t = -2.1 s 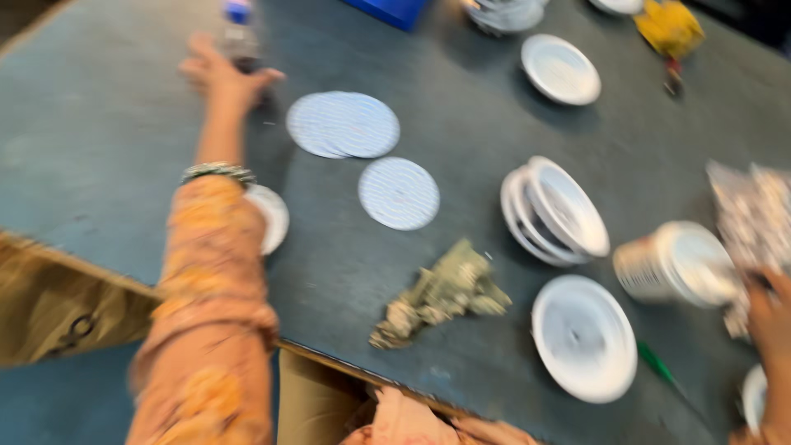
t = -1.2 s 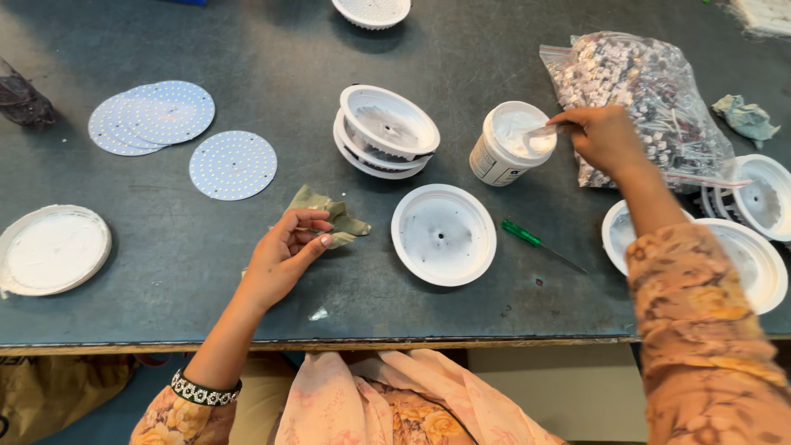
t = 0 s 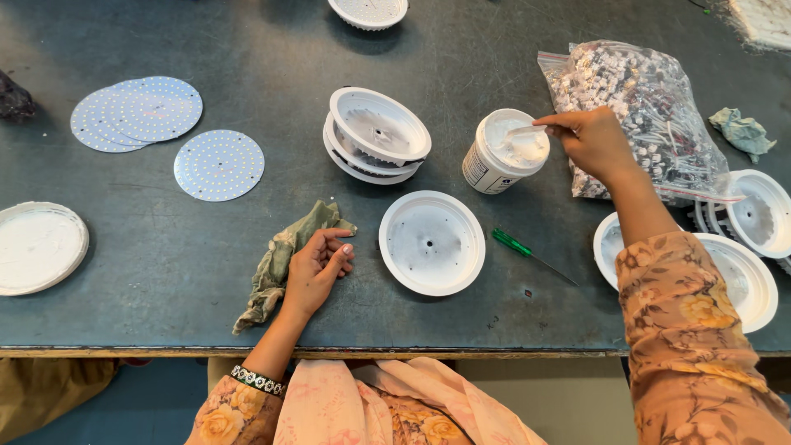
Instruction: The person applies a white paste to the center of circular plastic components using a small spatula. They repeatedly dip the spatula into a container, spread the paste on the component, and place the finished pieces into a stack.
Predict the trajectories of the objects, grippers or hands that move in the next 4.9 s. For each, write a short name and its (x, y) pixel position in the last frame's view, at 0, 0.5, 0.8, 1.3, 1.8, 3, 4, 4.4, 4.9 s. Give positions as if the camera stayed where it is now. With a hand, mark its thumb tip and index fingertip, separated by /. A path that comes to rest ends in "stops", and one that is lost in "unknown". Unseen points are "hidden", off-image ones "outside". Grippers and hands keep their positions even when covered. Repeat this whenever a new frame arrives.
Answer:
small flat spatula: (531, 129) (557, 119) (556, 126) (395, 240) (397, 246) (427, 256) (376, 242) (395, 223) (367, 243)
white round plastic housing: (431, 242) (431, 242) (442, 245) (396, 259) (398, 260) (394, 265) (386, 263) (383, 260) (381, 257)
left hand: (347, 248)/(348, 235) (384, 217)/(373, 200) (400, 217)/(394, 207) (363, 242)/(362, 230) (362, 244)/(362, 226) (362, 245)/(363, 228) (355, 238)/(362, 223) stops
right hand: (552, 130)/(539, 119) (572, 128)/(574, 117) (571, 132)/(572, 122) (419, 254)/(404, 244) (410, 265)/(395, 256) (451, 267)/(420, 270) (394, 251)/(379, 243) (406, 225)/(398, 218) (383, 254)/(371, 245)

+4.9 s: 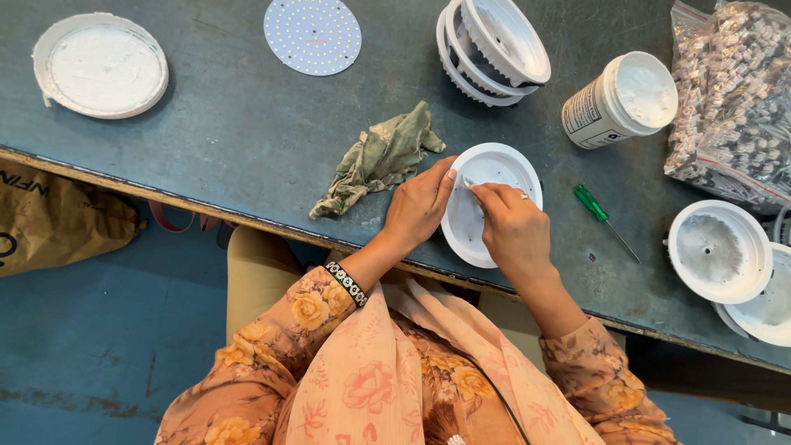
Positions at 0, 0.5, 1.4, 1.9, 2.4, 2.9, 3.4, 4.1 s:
small flat spatula: (470, 184) (460, 218) (501, 222) (493, 242) (511, 211) (515, 193) (562, 180) (662, 125)
left hand: (453, 170)/(457, 158) (450, 171)/(456, 159) (455, 176)/(460, 163) (453, 175)/(458, 163) (451, 176)/(456, 164) (452, 177)/(456, 165) (447, 179)/(449, 167) (425, 218)/(416, 197)
right hand: (483, 201)/(475, 187) (474, 243)/(457, 225) (531, 241)/(508, 233) (518, 252)/(500, 239) (526, 227)/(511, 214) (526, 211)/(516, 197) (587, 204)/(581, 185) (691, 126)/(666, 127)

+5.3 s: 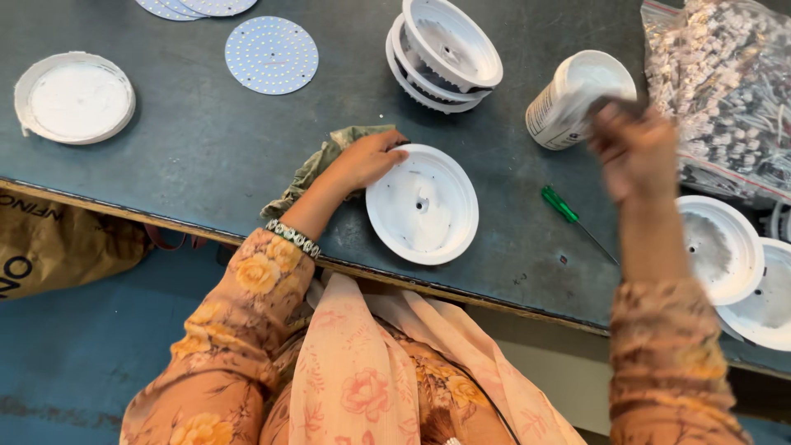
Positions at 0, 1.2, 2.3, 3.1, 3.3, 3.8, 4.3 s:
small flat spatula: (602, 109) (401, 167) (418, 183) (428, 201) (422, 180) (432, 200) (434, 179)
white round plastic housing: (421, 204) (408, 193) stops
left hand: (405, 152)/(406, 144) (390, 149)/(396, 138) stops
right hand: (606, 117)/(609, 108) (418, 175)/(408, 167) (443, 190)/(426, 182) (443, 214)/(431, 199) (440, 190)/(430, 180) (450, 209)/(439, 202) (449, 184)/(439, 178)

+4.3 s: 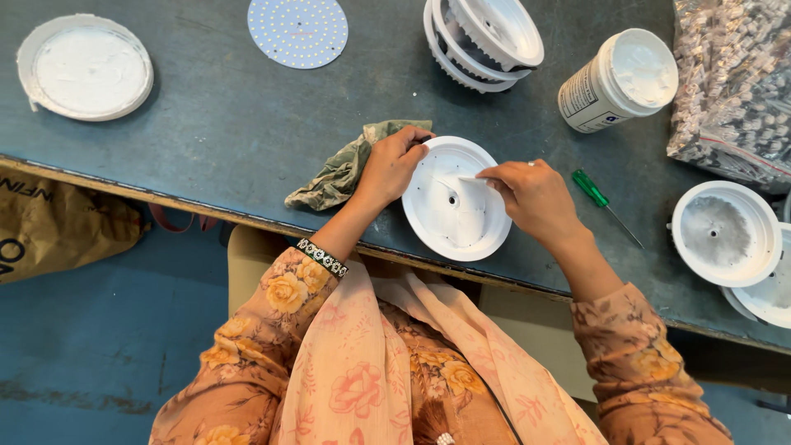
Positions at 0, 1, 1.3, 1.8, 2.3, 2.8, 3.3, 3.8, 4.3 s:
small flat spatula: (476, 180) (536, 198) (550, 210) (603, 221) (649, 96) (667, 88) (684, 94) (629, 120) (607, 147)
white round plastic housing: (456, 199) (470, 221) stops
round LED circuit board: (298, 28) (318, 27) (321, 40) outside (256, 52) (425, 212) (551, 179) (573, 146) (557, 171)
left hand: (423, 147)/(429, 139) (367, 59)/outside (357, 72)/outside outside (174, 49)/(233, 20) (323, 168)/(413, 137) (512, 124)/(539, 125) (538, 97)/(575, 112) (488, 120)/(557, 122)
right hand: (492, 186)/(482, 179) (548, 205)/(550, 200) (565, 217)/(566, 211) (617, 226)/(619, 220) (659, 98)/(654, 86) (674, 89)/(669, 78) (695, 95)/(698, 86) (636, 124)/(637, 110) (620, 163)/(629, 146)

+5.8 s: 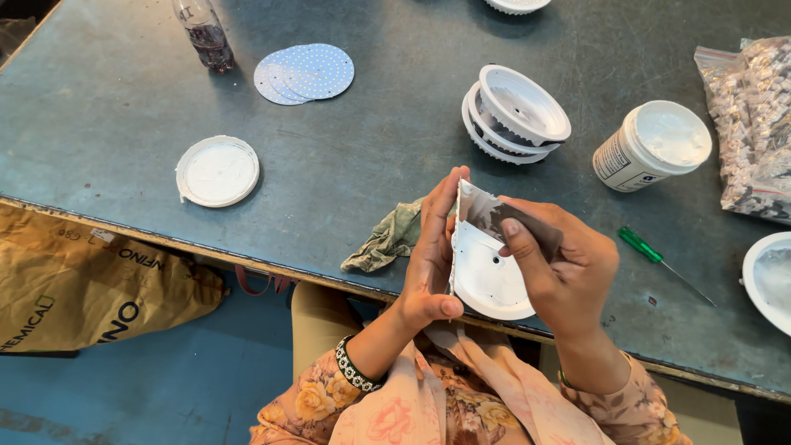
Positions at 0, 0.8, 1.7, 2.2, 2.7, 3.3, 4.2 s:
small flat spatula: (504, 219) (460, 230) (443, 233) (424, 230) (415, 233) (416, 245) (421, 266)
round LED circuit board: (457, 235) (442, 241) (437, 229) (434, 224) (432, 219) (428, 225) (408, 223)
left hand: (450, 308)/(454, 174) (426, 276)/(441, 173) (406, 233)/(437, 176) (394, 216)/(440, 181) (380, 206)/(438, 181) (370, 201)/(433, 185) (345, 198)/(409, 184)
right hand: (507, 221)/(505, 205) (473, 247)/(471, 224) (456, 250)/(450, 228) (443, 256)/(437, 239) (436, 260)/(427, 245) (443, 272)/(427, 259) (448, 289)/(430, 277)

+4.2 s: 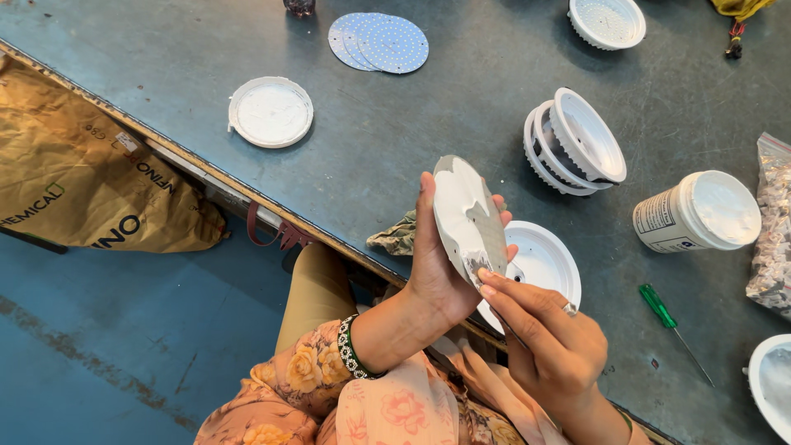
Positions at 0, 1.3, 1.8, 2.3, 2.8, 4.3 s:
small flat spatula: (481, 271) (536, 245) (510, 247) (502, 272) (478, 266) (516, 287)
round LED circuit board: (470, 222) (487, 232) (484, 232) (480, 225) (474, 217) (472, 224)
left hand: (416, 179)/(479, 184) (443, 213)/(514, 186) (445, 209)/(510, 186) (435, 196)/(505, 179) (434, 184)/(494, 177) (425, 197)/(487, 173)
right hand: (500, 302)/(490, 286) (541, 254)/(542, 240) (530, 262)/(532, 250) (521, 293)/(523, 282) (505, 284)/(497, 281) (554, 301)/(546, 300)

